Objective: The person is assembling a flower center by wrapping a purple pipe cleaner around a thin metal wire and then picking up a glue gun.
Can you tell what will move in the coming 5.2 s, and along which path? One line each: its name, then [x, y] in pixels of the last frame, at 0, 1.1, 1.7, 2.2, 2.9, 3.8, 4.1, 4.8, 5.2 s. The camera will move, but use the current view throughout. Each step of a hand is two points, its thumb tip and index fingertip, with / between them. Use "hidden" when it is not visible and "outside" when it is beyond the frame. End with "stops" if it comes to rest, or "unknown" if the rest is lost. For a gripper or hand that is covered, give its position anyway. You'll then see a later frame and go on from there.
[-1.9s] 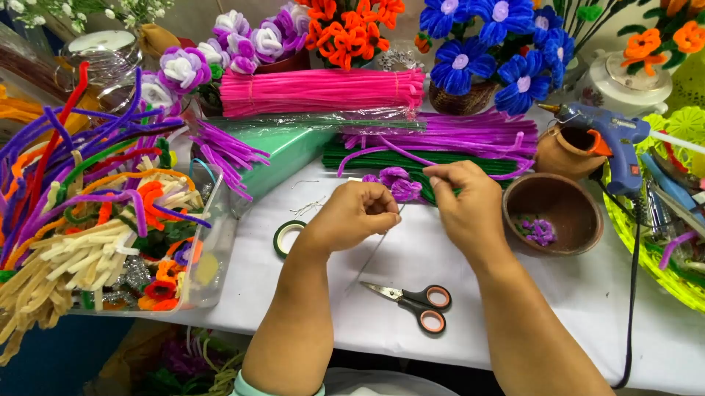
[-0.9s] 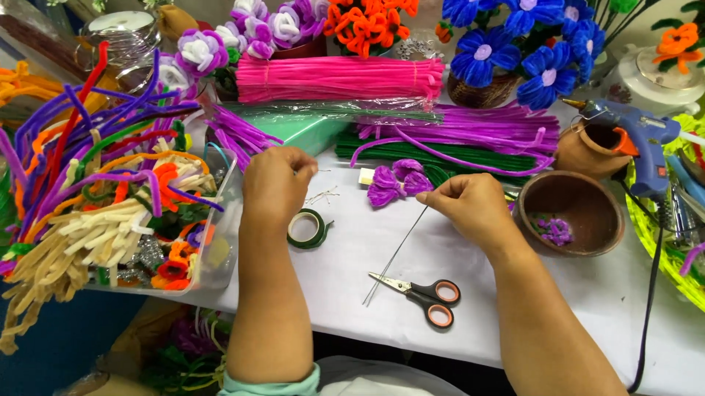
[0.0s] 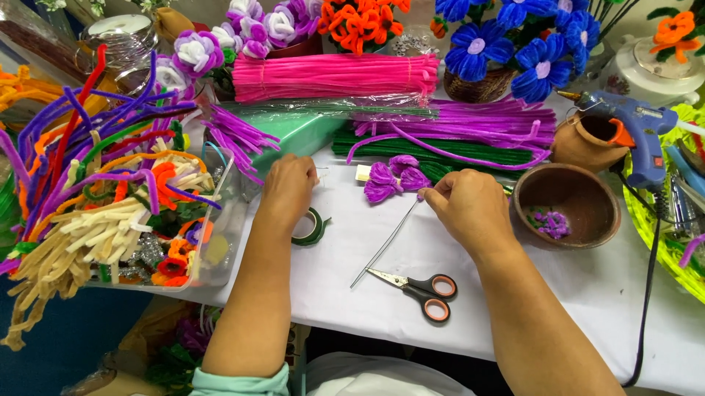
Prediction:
small bunch of white flower stamens: [321, 178] [318, 176] [330, 169] [332, 168] [383, 151] [454, 132] [451, 135] stops
left hand: [311, 180]/[309, 183] [301, 179]/[298, 181] [321, 170]/[318, 170] [320, 168]/[317, 167] [375, 142]/[378, 143] [442, 148]/[431, 136] [440, 147]/[429, 133] [438, 147]/[425, 133] [440, 150]/[432, 136]
right hand: [426, 193]/[433, 198] [430, 194]/[436, 197] [430, 190]/[432, 181] [430, 190]/[432, 182] [439, 166]/[437, 152] [460, 149]/[469, 133] [455, 152]/[456, 133] [460, 146]/[462, 136] [466, 142]/[469, 132]

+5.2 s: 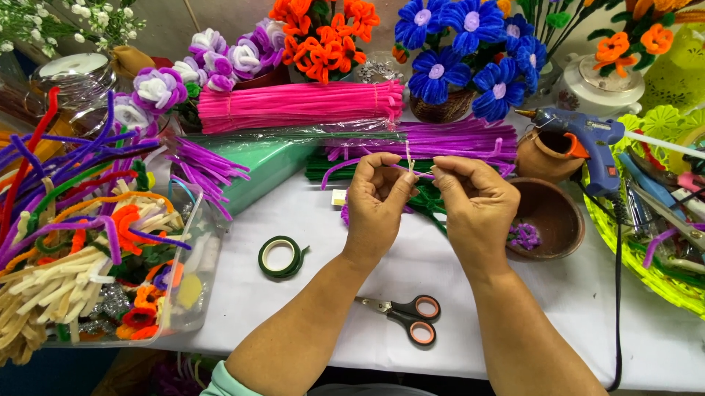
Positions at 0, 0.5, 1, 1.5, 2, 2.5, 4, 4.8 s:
small bunch of white flower stamens: [413, 167] [420, 176] [420, 170] [423, 170] [424, 172] [422, 171] [429, 175] [433, 179]
left hand: [410, 175]/[401, 161] [409, 172]/[419, 168] [419, 181]/[423, 181] [424, 182]/[427, 183] [421, 184]/[426, 182] [423, 182]/[425, 178] [432, 190]/[427, 180] [426, 187]/[426, 183]
right hand: [434, 166]/[436, 157] [442, 164]/[450, 143] [428, 177]/[438, 148] [422, 176]/[423, 168] [422, 177]/[428, 174] [433, 170]/[434, 172] [423, 174]/[427, 172] [446, 163]/[446, 165]

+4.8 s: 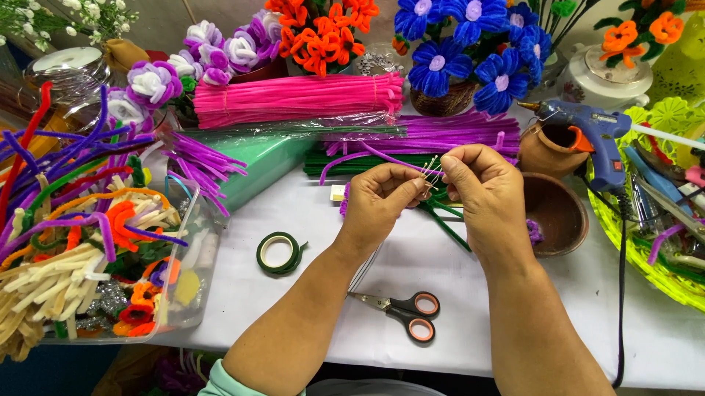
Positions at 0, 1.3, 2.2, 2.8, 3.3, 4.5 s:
small bunch of white flower stamens: [431, 174] [437, 179] [427, 186] [427, 190] [423, 196] [445, 175]
left hand: [424, 181]/[424, 177] [395, 161]/[399, 157] [424, 181]/[427, 161] [425, 184]/[428, 168] [419, 183]/[428, 170] [376, 155]/[349, 125]
right hand: [445, 156]/[444, 159] [454, 156]/[448, 161] [436, 160]/[432, 162] [428, 162]/[430, 163] [418, 165]/[427, 159] [457, 146]/[452, 154]

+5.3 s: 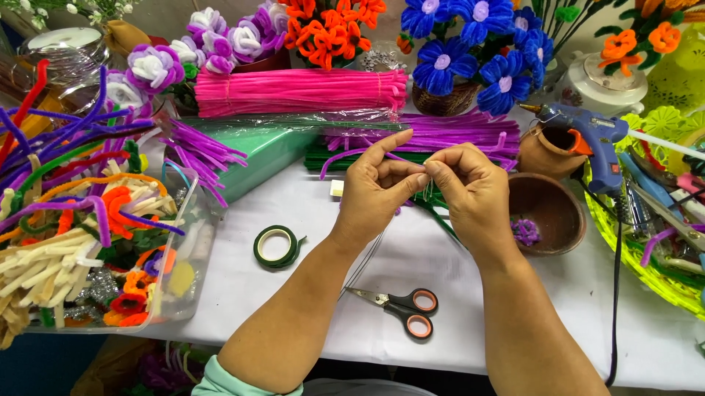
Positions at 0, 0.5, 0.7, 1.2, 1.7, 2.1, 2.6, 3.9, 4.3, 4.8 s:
small bunch of white flower stamens: [427, 185] [422, 187] [422, 186] [423, 188] [419, 186] [419, 191] [417, 201] [433, 169] [432, 170] [428, 172]
left hand: [429, 180]/[409, 132] [425, 180]/[413, 139] [424, 178]/[414, 141] [425, 182]/[414, 139] [421, 184]/[411, 130] [420, 187]/[412, 135] [420, 195]/[419, 142] [433, 176]/[430, 164] [429, 174]/[426, 174] [420, 182]/[426, 181]
right hand: [429, 159]/[426, 164] [425, 161]/[421, 164] [425, 163]/[421, 167] [426, 166]/[421, 164] [433, 168]/[429, 161] [425, 171]/[422, 165] [421, 181]/[419, 178] [439, 156]/[437, 159] [436, 156]/[435, 158] [432, 180]/[416, 152]

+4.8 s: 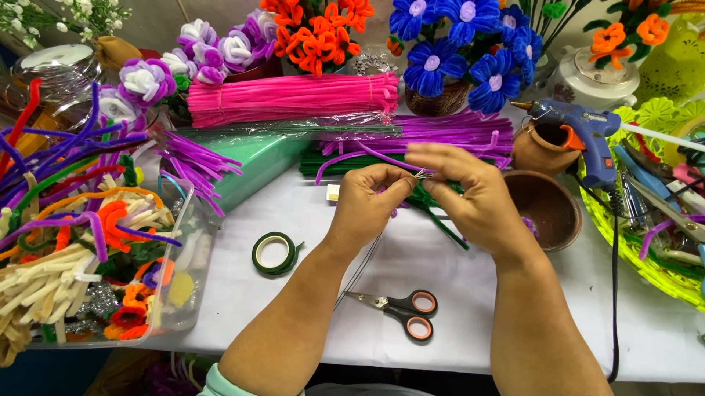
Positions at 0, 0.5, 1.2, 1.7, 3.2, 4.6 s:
small bunch of white flower stamens: [421, 175] [411, 179] [411, 179] [403, 184] [401, 172] [407, 167]
left hand: [413, 185]/[419, 184] [409, 186]/[414, 183] [407, 184]/[412, 180] [403, 183]/[408, 169] [398, 166]/[375, 142] [406, 167]/[392, 135]
right hand: [423, 182]/[407, 155] [418, 177]/[413, 175] [417, 178]/[415, 179] [410, 183]/[410, 185] [393, 178]/[398, 161] [414, 163]/[412, 163]

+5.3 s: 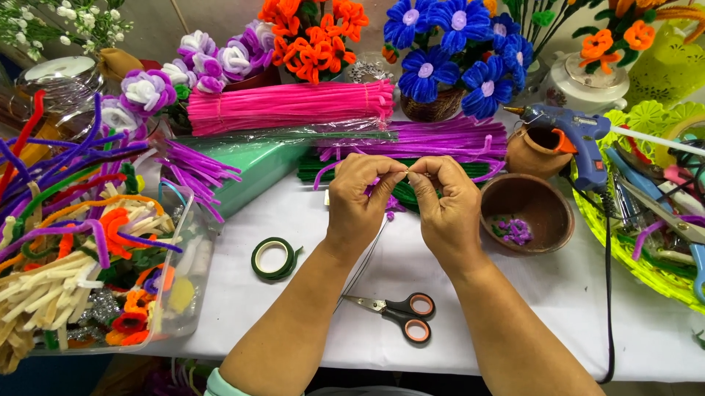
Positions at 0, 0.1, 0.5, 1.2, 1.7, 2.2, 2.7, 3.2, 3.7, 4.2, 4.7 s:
thin metal wire with purple pipe-cleaner tip: [363, 262] [363, 262] [363, 262] [363, 262] [363, 262] [389, 216] [429, 190] [427, 193] [425, 189] [358, 211] [362, 221]
small bunch of white flower stamens: [408, 172] [408, 171] [406, 173] [402, 176] [393, 181] [424, 168] [462, 178] [437, 191] [431, 189] [403, 223] [388, 234]
left hand: [405, 169]/[405, 171] [405, 171]/[405, 173] [402, 172]/[402, 177] [399, 169]/[399, 176] [390, 183]/[392, 189] [385, 229]/[376, 223] [424, 192]/[424, 171] [427, 190]/[428, 186] [423, 192]/[426, 184] [374, 160]/[379, 152] [374, 160]/[377, 155]
right hand: [413, 167]/[411, 171] [414, 167]/[412, 171] [411, 171]/[409, 173] [405, 179]/[405, 180] [395, 178]/[393, 181] [431, 162]/[429, 168] [468, 172]/[465, 172] [445, 184]/[441, 187] [438, 180]/[433, 187] [410, 220]/[406, 215] [394, 232]/[387, 228]

